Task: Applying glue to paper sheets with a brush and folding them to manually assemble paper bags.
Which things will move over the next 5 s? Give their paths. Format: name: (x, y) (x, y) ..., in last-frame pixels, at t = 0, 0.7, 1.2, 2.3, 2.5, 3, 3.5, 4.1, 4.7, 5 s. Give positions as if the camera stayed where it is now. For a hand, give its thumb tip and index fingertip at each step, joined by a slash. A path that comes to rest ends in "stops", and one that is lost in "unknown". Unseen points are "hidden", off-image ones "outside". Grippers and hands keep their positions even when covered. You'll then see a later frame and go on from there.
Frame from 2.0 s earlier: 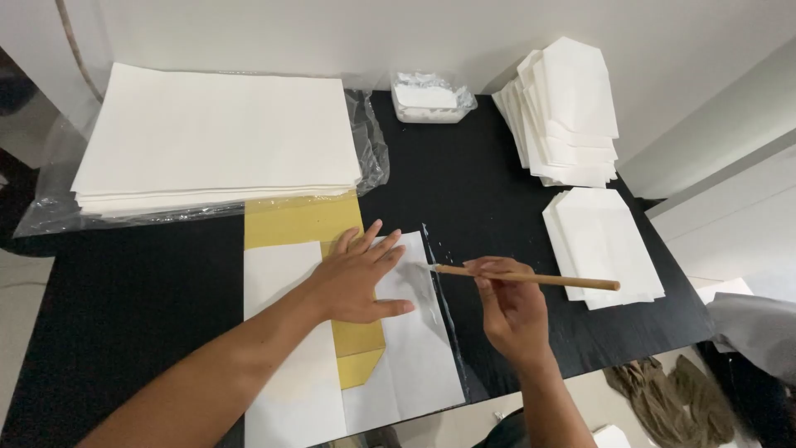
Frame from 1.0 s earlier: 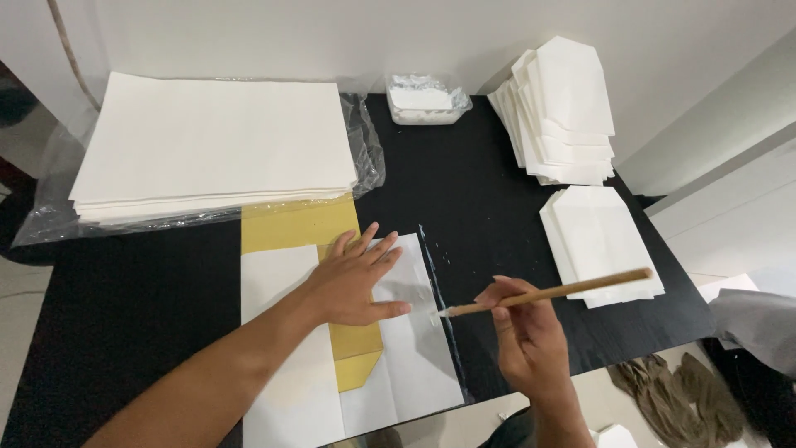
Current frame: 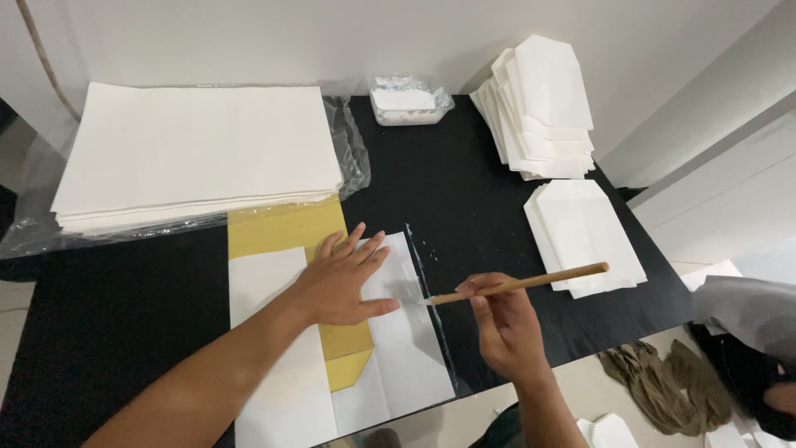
long wooden glue brush: (512, 285) (501, 273) (518, 300) (470, 407) (473, 408) (463, 411) (475, 411) (560, 390) (559, 382) (573, 378)
right hand: (476, 299)/(474, 286) (464, 272)/(465, 272) (481, 310)/(480, 305) (455, 409)/(470, 421) (459, 410)/(471, 416) (452, 433)/(451, 431) (473, 447)/(464, 436) (509, 374)/(516, 361) (508, 381)/(506, 370) (517, 364)/(510, 360)

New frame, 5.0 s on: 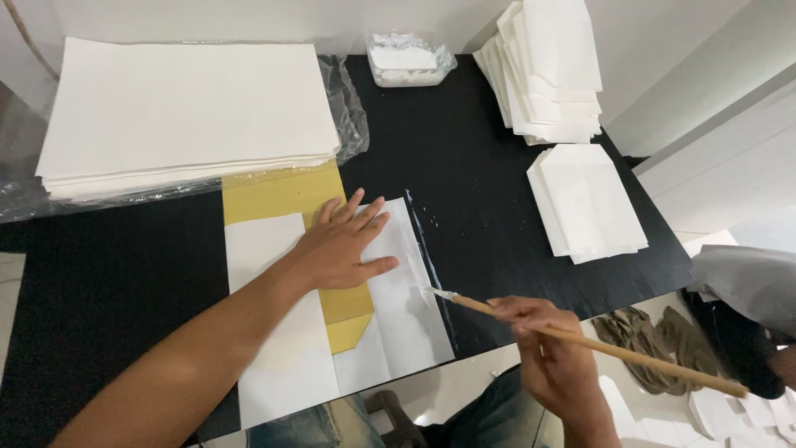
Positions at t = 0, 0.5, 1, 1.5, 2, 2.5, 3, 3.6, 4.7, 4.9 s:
long wooden glue brush: (575, 339) (562, 326) (555, 327) (531, 275) (527, 279) (550, 325) (575, 354) (605, 391) (469, 405) (473, 407)
right hand: (519, 327)/(512, 323) (511, 336)/(510, 333) (503, 334)/(501, 329) (485, 269)/(487, 266) (481, 289)/(479, 283) (512, 347)/(505, 343) (511, 336)/(513, 335) (540, 368)/(537, 368) (456, 435)/(462, 432) (464, 436)/(465, 434)

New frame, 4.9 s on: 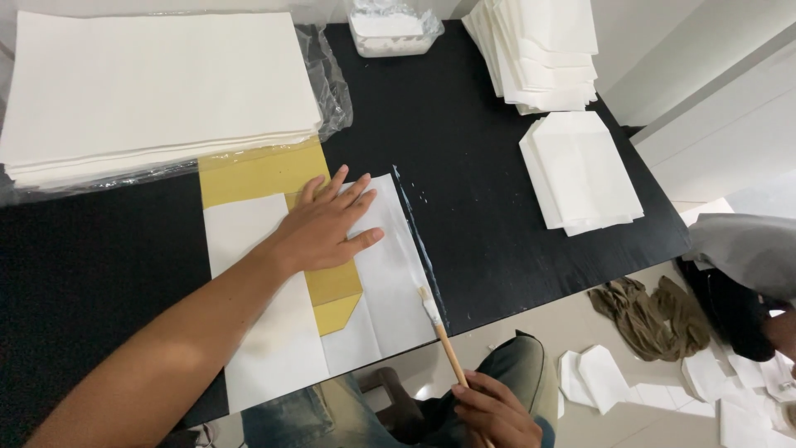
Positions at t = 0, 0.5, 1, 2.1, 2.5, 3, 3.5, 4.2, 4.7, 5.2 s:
long wooden glue brush: (464, 385) (463, 393) (469, 394) (553, 352) (581, 328) (547, 297) (589, 333) (559, 320) (529, 249) (501, 202)
right hand: (455, 413)/(457, 412) (452, 425)/(452, 431) (472, 423)/(453, 390) (504, 333)/(515, 331) (518, 337)/(513, 328) (495, 301)/(491, 302) (524, 343)/(516, 342) (502, 334)/(499, 334) (490, 284)/(476, 290) (465, 231)/(454, 221)

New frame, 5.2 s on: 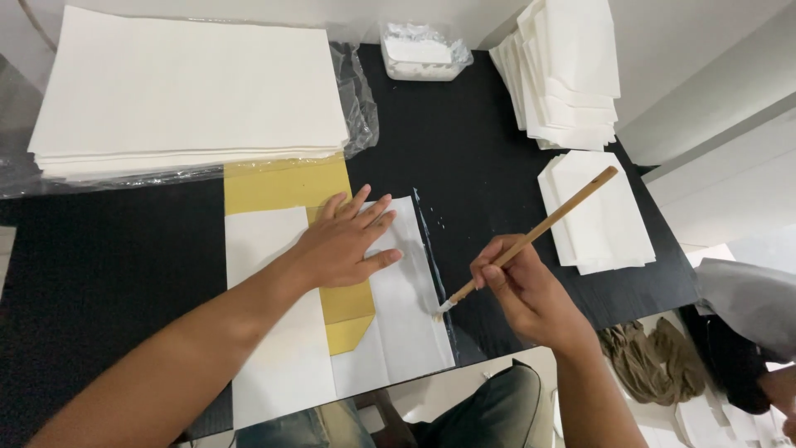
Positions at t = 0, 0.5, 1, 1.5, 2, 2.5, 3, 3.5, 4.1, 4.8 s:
long wooden glue brush: (526, 240) (501, 193) (482, 142) (507, 151) (506, 239) (532, 302) (563, 357) (552, 265) (494, 186) (551, 152)
left hand: (403, 252)/(392, 219) (402, 252)/(394, 217) (401, 250)/(391, 216) (403, 250)/(389, 217) (400, 250)/(391, 218) (398, 252)/(394, 214) (397, 252)/(395, 215) (399, 251)/(396, 214) (402, 246)/(393, 217) (400, 268)/(392, 216)
right hand: (488, 265)/(477, 254) (467, 219)/(463, 213) (452, 170)/(449, 165) (464, 157)/(465, 156) (462, 239)/(465, 240) (482, 306)/(488, 307) (508, 364)/(515, 365) (516, 295)/(509, 289) (468, 213)/(466, 206) (497, 174)/(502, 169)

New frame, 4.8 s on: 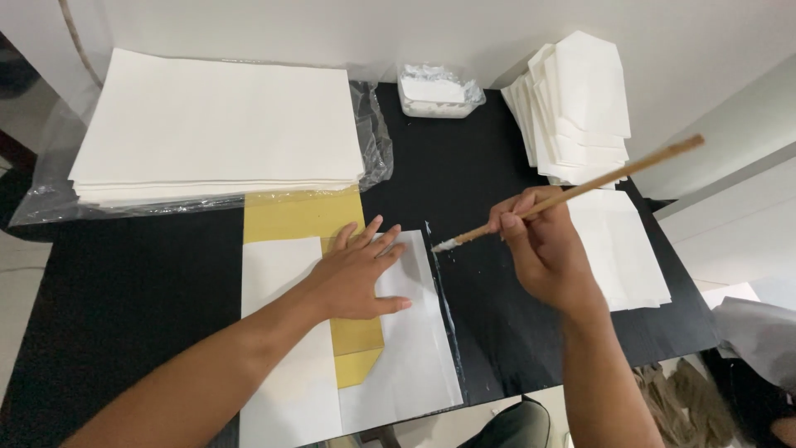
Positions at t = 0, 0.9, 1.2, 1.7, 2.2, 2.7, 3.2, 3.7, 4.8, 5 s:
long wooden glue brush: (560, 198) (497, 274) (506, 296) (525, 334) (547, 385) (566, 356) (508, 277) (497, 239) (520, 291) (537, 318)
right hand: (507, 216)/(511, 212) (461, 266)/(464, 263) (465, 293)/(468, 287) (479, 329)/(490, 331) (495, 393)/(499, 388) (521, 379)/(520, 386) (481, 302)/(475, 295) (471, 265)/(469, 258) (471, 286)/(477, 283) (490, 297)/(505, 301)

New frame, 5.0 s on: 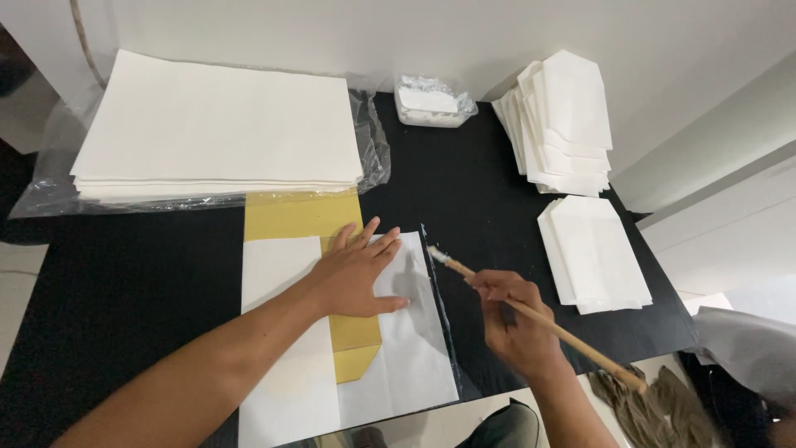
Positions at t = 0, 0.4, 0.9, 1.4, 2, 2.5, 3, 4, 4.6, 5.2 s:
long wooden glue brush: (530, 312) (501, 297) (498, 318) (522, 333) (553, 370) (563, 328) (501, 244) (475, 199) (464, 175) (480, 144)
right hand: (485, 294)/(500, 296) (466, 291)/(472, 289) (463, 305)/(467, 304) (476, 325)/(489, 325) (497, 376)/(504, 375) (522, 360)/(522, 361) (476, 268)/(478, 258) (453, 216)/(454, 210) (445, 190)/(448, 185) (457, 160)/(464, 158)

